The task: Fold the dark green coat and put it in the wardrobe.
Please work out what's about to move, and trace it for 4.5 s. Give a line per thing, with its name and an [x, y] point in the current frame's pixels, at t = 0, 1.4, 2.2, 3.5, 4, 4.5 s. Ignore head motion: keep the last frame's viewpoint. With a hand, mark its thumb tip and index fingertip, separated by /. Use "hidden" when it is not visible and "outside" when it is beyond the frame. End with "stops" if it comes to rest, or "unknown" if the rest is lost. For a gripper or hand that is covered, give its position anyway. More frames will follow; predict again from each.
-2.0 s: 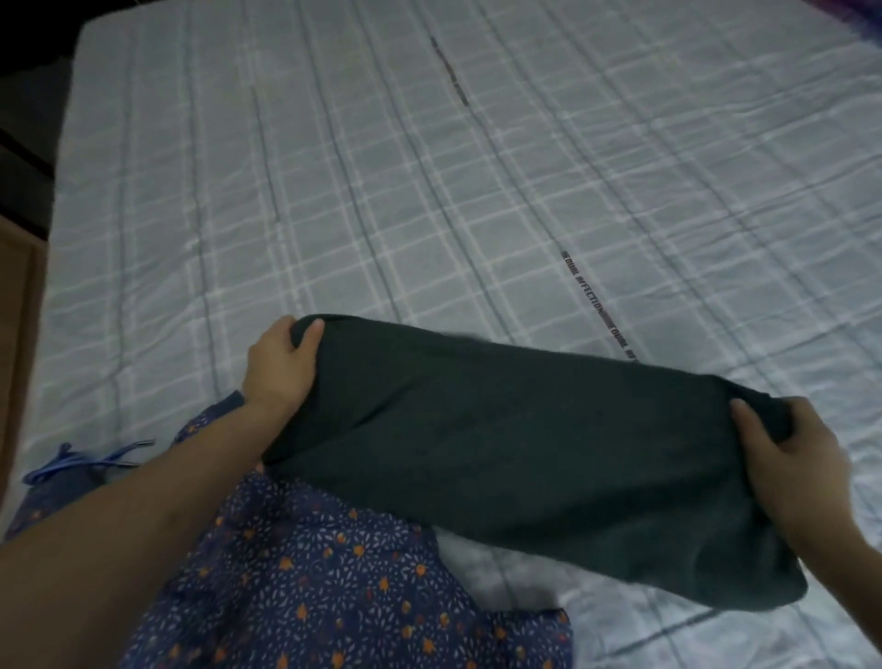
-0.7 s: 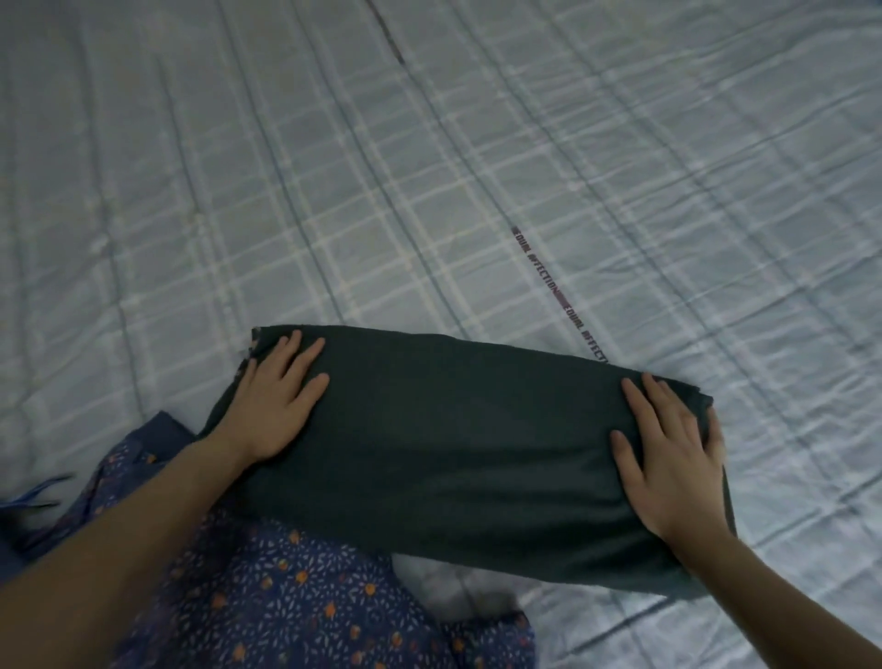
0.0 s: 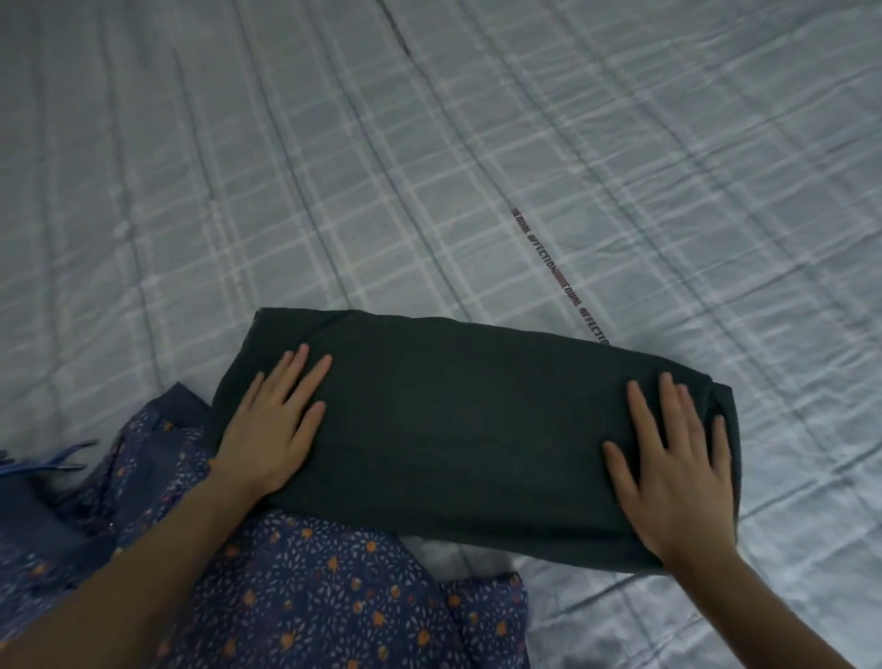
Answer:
dark green coat: [471, 430] [461, 451] [556, 250] [552, 399] [542, 408] [542, 398]
left hand: [319, 402]/[323, 361] [409, 493]/[409, 496] [455, 143]/[462, 148] [485, 364]/[446, 317] [577, 338]/[544, 299] [580, 313]/[569, 278]
right hand: [614, 447]/[639, 396] [397, 389]/[433, 361] [634, 34]/[597, 81] [593, 305]/[598, 308] [699, 258]/[630, 300] [663, 290]/[606, 313]

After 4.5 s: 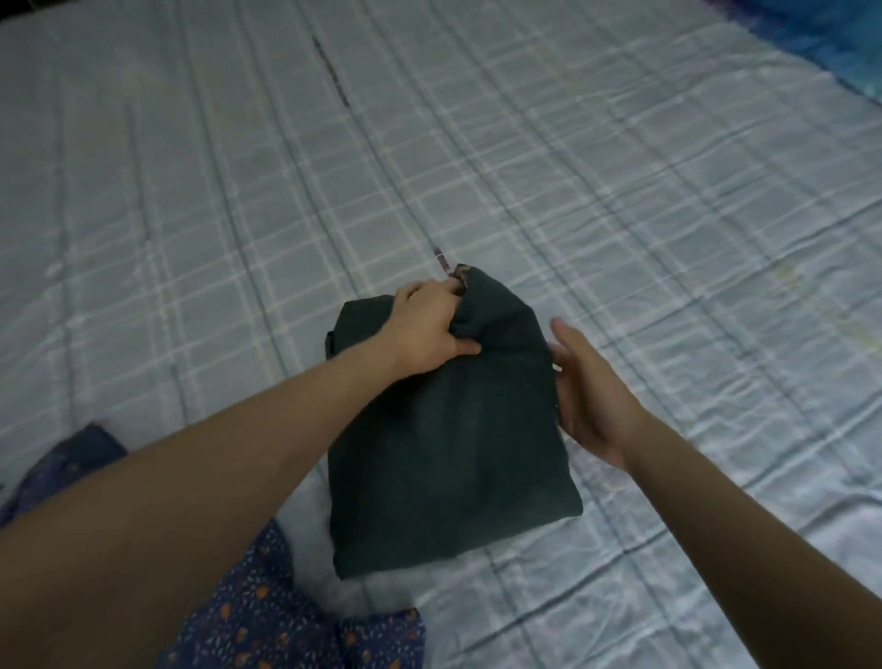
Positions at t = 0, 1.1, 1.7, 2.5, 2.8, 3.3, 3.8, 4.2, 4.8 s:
dark green coat: [452, 430] [441, 418] [382, 423] hidden hidden hidden hidden hidden hidden
left hand: [481, 348]/[474, 314] [423, 587]/[417, 486] [271, 465]/[291, 409] unknown
right hand: [542, 327]/[501, 348] [527, 575]/[498, 466] [452, 435]/[433, 373] unknown

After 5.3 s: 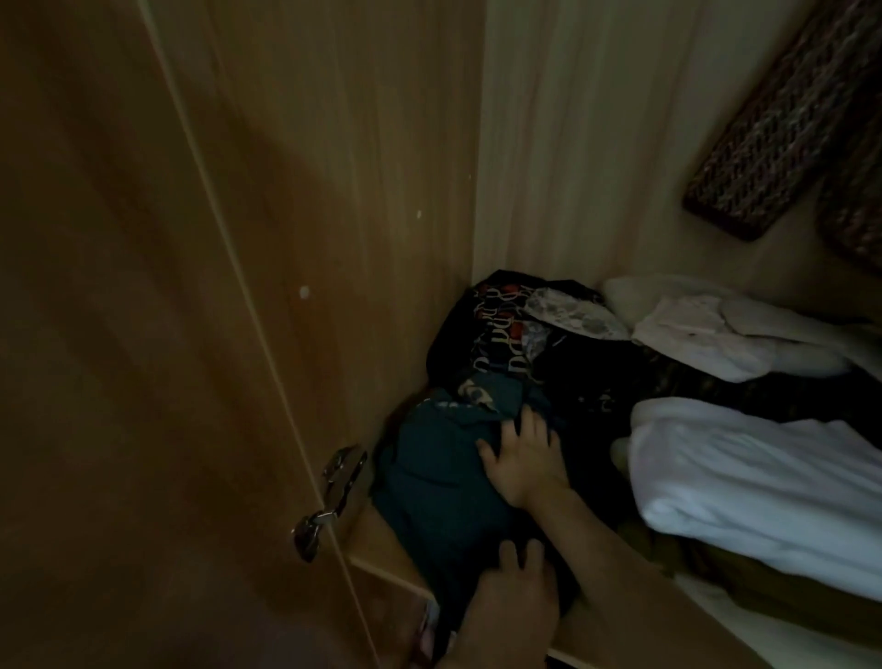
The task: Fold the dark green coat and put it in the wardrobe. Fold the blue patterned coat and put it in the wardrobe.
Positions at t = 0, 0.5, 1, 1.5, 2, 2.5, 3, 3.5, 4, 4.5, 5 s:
dark green coat: [455, 490] [476, 501] [478, 501] [481, 529] [486, 509] [487, 487] [487, 487] [487, 487] [487, 487] hidden hidden
left hand: [527, 617]/[522, 638] [510, 423]/[518, 393] [477, 427]/[469, 416] [501, 435]/[508, 421] [477, 435]/[480, 422] [472, 489]/[464, 444] [497, 568]/[481, 493] outside unknown
right hand: [482, 438]/[505, 415] [490, 486]/[531, 467] [439, 500]/[497, 446] [508, 446]/[509, 419] [512, 478]/[542, 447] [489, 507]/[517, 463] [546, 597]/[544, 503] outside unknown

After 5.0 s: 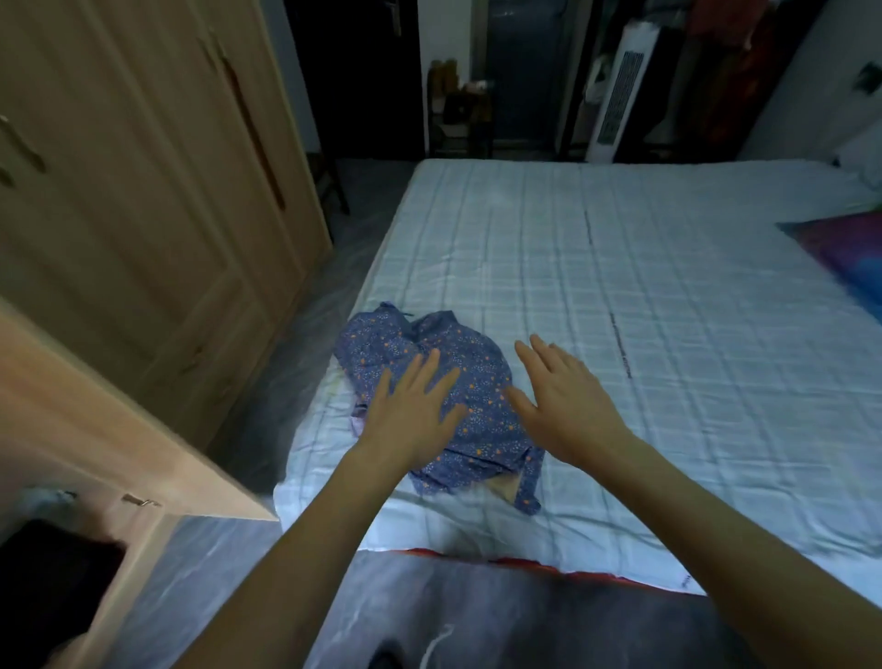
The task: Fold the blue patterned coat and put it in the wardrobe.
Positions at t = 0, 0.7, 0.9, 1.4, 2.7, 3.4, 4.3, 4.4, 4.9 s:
blue patterned coat: [455, 400] [455, 400] [455, 400] [430, 405] [576, 295] [593, 217] [592, 245] [581, 305] [577, 352]
left hand: [463, 402]/[456, 360] [431, 331]/[426, 317] [422, 338]/[420, 318] [393, 357]/[404, 325] [493, 210]/[499, 216] [509, 135]/[517, 147] [516, 272]/[521, 267] [502, 354]/[506, 340] [520, 402]/[518, 401]
right hand: [506, 385]/[521, 339] [467, 328]/[472, 301] [458, 332]/[462, 311] [445, 366]/[439, 342] [684, 206]/[661, 209] [674, 121]/[676, 125] [670, 270]/[660, 270] [657, 348]/[647, 340] [614, 419]/[612, 403]

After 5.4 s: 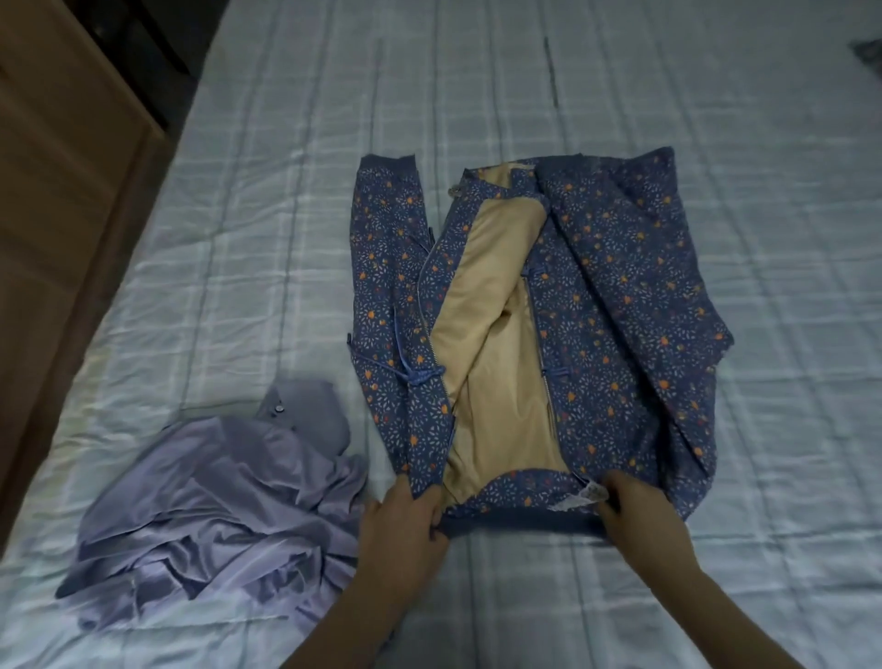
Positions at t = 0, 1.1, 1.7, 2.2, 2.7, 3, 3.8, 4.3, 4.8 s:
blue patterned coat: [537, 345] [515, 346] [535, 337] [541, 309] [558, 309] [530, 309] [534, 340] [551, 350] [572, 347]
left hand: [429, 532]/[426, 517] [460, 523]/[452, 528] [387, 291]/[415, 263] [365, 231]/[358, 234] [449, 207]/[476, 190] [419, 168]/[406, 176] [459, 310]/[465, 282] [599, 392]/[609, 363] [627, 346]/[611, 340]
right hand: [604, 504]/[611, 509] [476, 380]/[476, 380] [487, 329]/[484, 282] [534, 230]/[535, 250] [606, 264]/[611, 260] [544, 193]/[550, 185] [626, 326]/[655, 311] [634, 288]/[640, 292] outside

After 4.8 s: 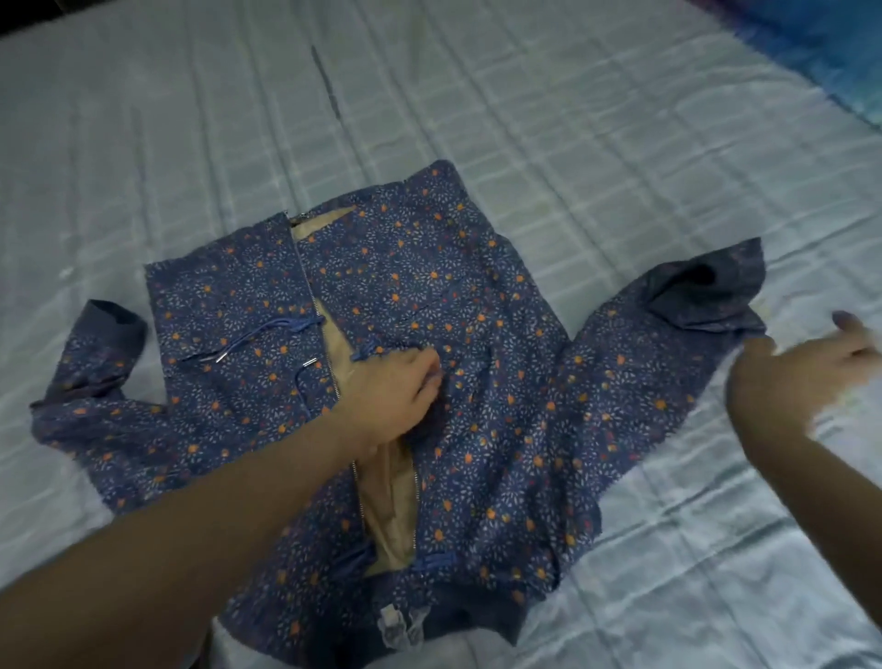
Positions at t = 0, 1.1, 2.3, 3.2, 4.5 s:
blue patterned coat: [372, 407] [376, 359] [347, 428] [365, 400] [372, 411]
left hand: [442, 375]/[433, 370] [445, 337]/[454, 297] [352, 609]/[362, 564] [561, 407]/[567, 368] [150, 401]/[252, 412]
right hand: [765, 334]/[823, 314] [605, 351]/[621, 306] [431, 586]/[411, 555] [647, 402]/[646, 379] [346, 527]/[338, 481]

